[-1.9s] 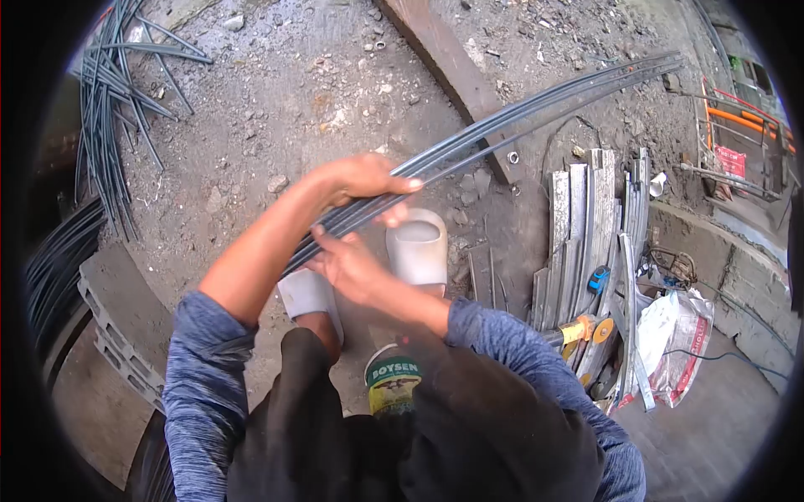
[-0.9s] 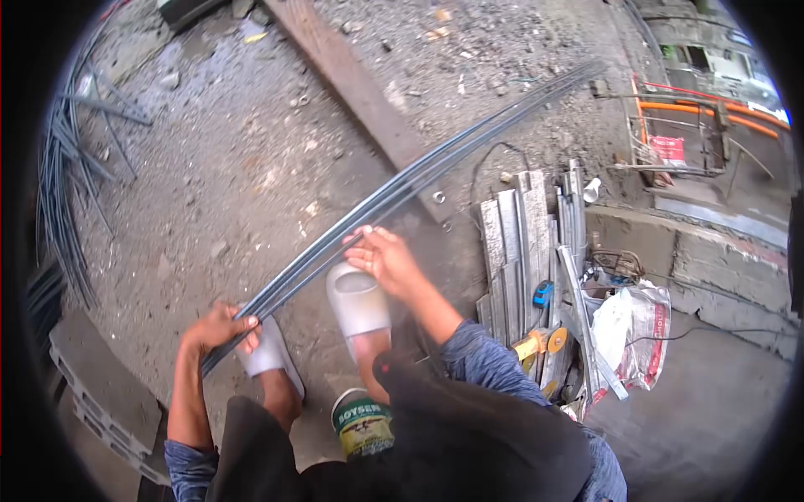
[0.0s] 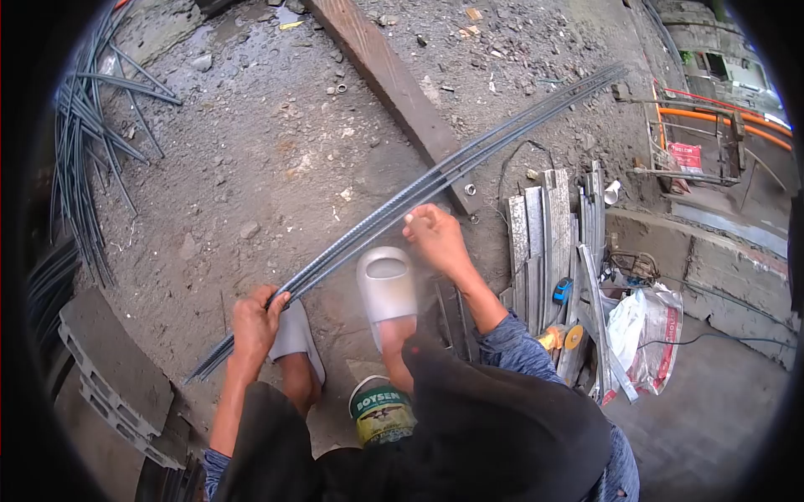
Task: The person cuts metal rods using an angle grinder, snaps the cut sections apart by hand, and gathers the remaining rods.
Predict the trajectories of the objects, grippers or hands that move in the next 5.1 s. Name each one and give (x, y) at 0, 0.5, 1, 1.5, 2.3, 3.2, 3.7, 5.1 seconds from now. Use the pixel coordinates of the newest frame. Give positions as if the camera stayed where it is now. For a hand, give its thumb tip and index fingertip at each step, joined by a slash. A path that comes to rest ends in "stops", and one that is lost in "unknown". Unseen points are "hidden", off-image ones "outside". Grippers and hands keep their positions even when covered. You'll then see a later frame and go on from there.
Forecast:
bundle of long steel rods: (415, 196) (453, 175) (426, 186) (349, 241) (306, 274) (420, 191) (419, 195) (320, 260)
left hand: (286, 298)/(276, 293) (280, 302)/(277, 293) (281, 293)/(270, 299) (286, 283)/(281, 286) (225, 328)/(222, 331) (210, 346)/(205, 350) (278, 315)/(263, 310) (256, 318)/(244, 310)
right hand: (407, 216)/(408, 221) (396, 225)/(406, 206) (373, 232)/(373, 214) (362, 222)/(372, 216) (283, 275)/(291, 268) (273, 299)/(278, 290) (376, 219)/(387, 194) (364, 223)/(358, 214)

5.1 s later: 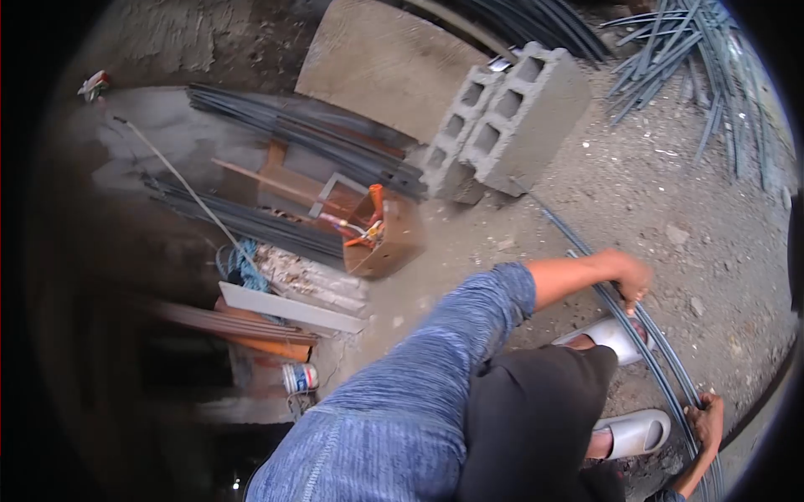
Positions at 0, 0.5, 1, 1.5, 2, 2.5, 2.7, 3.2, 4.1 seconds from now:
bundle of long steel rods: (672, 383) (664, 366) (666, 372) (663, 361) (687, 392) (698, 432) (698, 427) (689, 414) (677, 389)
left hand: (623, 315)/(626, 299) (629, 320)/(631, 301) (607, 290)/(602, 273) (588, 269)/(585, 256) (641, 331)/(643, 318) (673, 362)/(662, 355) (674, 359)/(660, 355) (647, 365)/(650, 354) (643, 360)/(648, 349)
right hand: (691, 415)/(698, 410) (697, 410)/(705, 404) (675, 388)/(683, 390) (666, 368)/(674, 371) (691, 377)/(703, 373) (694, 470)/(692, 460) (700, 460)/(700, 453) stops

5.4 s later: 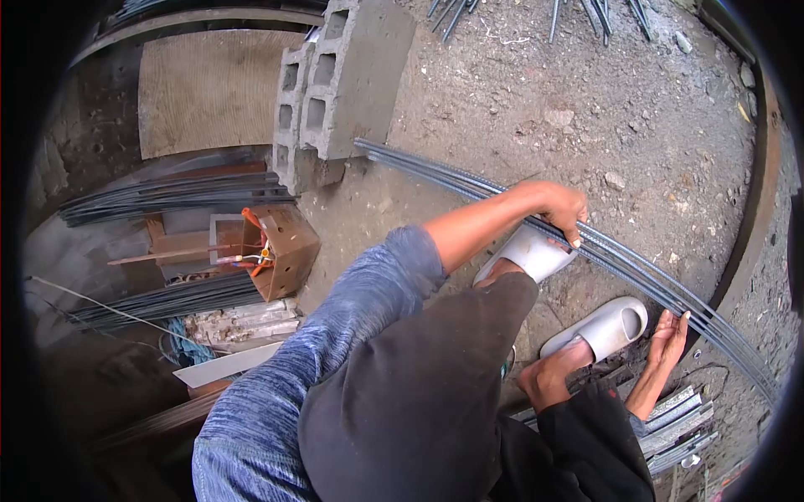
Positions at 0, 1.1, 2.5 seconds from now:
bundle of long steel rods: (628, 267) (627, 268) (681, 303)
left hand: (573, 248)/(567, 243) (578, 248)/(567, 243) (633, 258)/(611, 253)
right hand: (686, 315)/(684, 306) (673, 305)/(670, 298) (689, 314)/(686, 308)

